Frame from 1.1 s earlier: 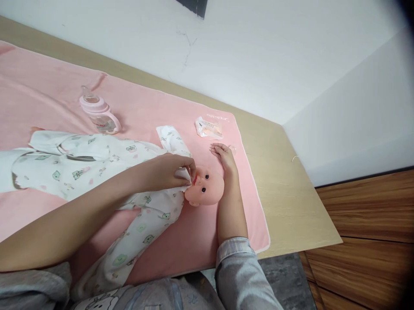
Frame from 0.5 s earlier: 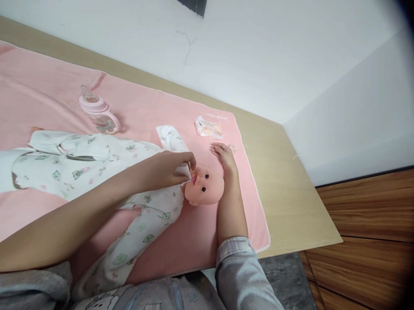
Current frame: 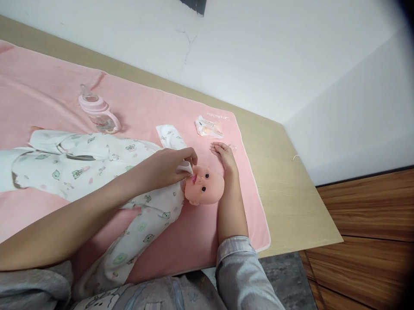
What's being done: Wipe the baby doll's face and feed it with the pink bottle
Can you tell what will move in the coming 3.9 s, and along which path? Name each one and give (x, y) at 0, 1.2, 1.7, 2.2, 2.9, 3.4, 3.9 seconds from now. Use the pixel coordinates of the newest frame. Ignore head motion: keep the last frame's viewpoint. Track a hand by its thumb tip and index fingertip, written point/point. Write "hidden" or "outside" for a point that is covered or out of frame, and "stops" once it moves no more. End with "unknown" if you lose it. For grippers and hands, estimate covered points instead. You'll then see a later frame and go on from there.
white folded wipe: (186, 168) (189, 172) (190, 171) (191, 169) (168, 145) (164, 142) (200, 139)
left hand: (188, 172)/(191, 167) (194, 177)/(197, 171) (193, 175)/(198, 169) (194, 173)/(199, 163) (178, 151)/(183, 136) (174, 150)/(183, 131) (119, 103)/(119, 87)
right hand: (215, 146)/(213, 144) (215, 147)/(213, 144) (215, 147)/(213, 144) (215, 146)/(213, 144) (220, 140)/(219, 137) (165, 148)/(156, 146) (204, 132)/(208, 136)

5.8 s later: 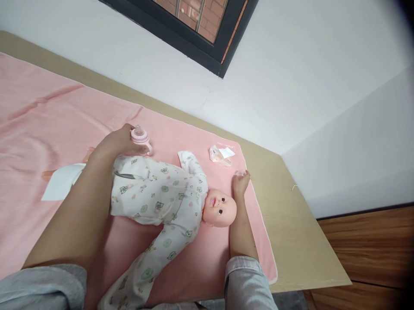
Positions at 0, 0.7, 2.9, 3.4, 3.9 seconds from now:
pink baby bottle: hidden (185, 146) (247, 175) stops
clear bottle cap: (240, 176) (251, 158) (255, 171) stops
right hand: (237, 175)/(246, 170) (247, 161)/(254, 152) (248, 172)/(264, 170) (262, 207)/(262, 201) (211, 243)/(211, 229)

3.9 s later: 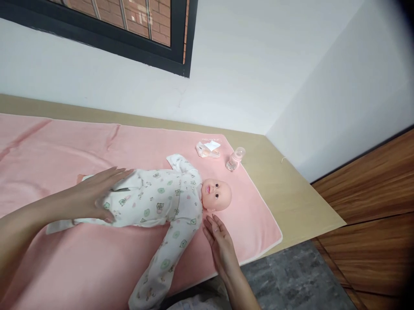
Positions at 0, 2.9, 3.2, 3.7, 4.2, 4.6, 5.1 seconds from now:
baby doll in white printed pajamas: (153, 197) hidden (161, 187) stops
right hand: (215, 225)/(214, 216) (219, 203)/(219, 198) (248, 181)/(252, 176) (238, 155)/(240, 146) (234, 159)/(238, 144) stops

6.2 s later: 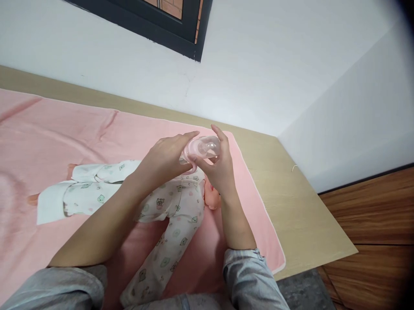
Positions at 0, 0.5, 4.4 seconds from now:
pink baby bottle: (193, 152) (138, 133) (104, 145)
clear bottle cap: (210, 147) (240, 152) (232, 167)
left hand: (191, 160)/(199, 135) (156, 135)/(136, 120) (236, 171)/(230, 183)
right hand: (191, 153)/(215, 122) (232, 155)/(238, 145) (209, 182)/(215, 177)

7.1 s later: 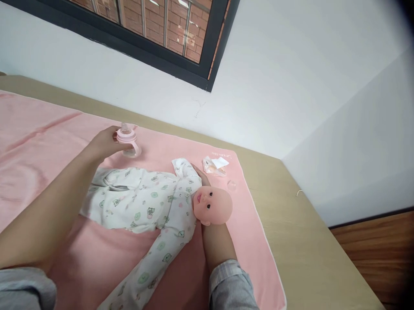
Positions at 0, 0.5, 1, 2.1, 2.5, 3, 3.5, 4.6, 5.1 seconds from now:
pink baby bottle: (127, 141) (140, 146) (170, 188) (175, 193) stops
left hand: (138, 147)/(131, 135) (147, 156)/(153, 136) (167, 194)/(178, 178) (170, 196)/(188, 188) stops

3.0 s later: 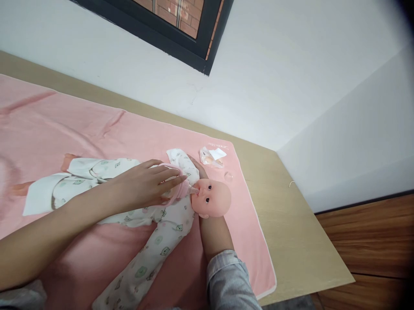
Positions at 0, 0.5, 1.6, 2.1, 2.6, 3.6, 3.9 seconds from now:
pink baby bottle: (172, 187) (172, 187) (172, 187) (172, 187) (147, 156) (110, 142) (104, 140)
left hand: (169, 190)/(185, 180) (169, 191)/(186, 181) (168, 192)/(184, 181) (169, 192)/(185, 182) (147, 157)/(155, 140) unknown
right hand: (207, 218)/(205, 213) (208, 219)/(214, 216) (207, 218)/(204, 214) (207, 218)/(204, 214) (209, 220)/(210, 218) unknown

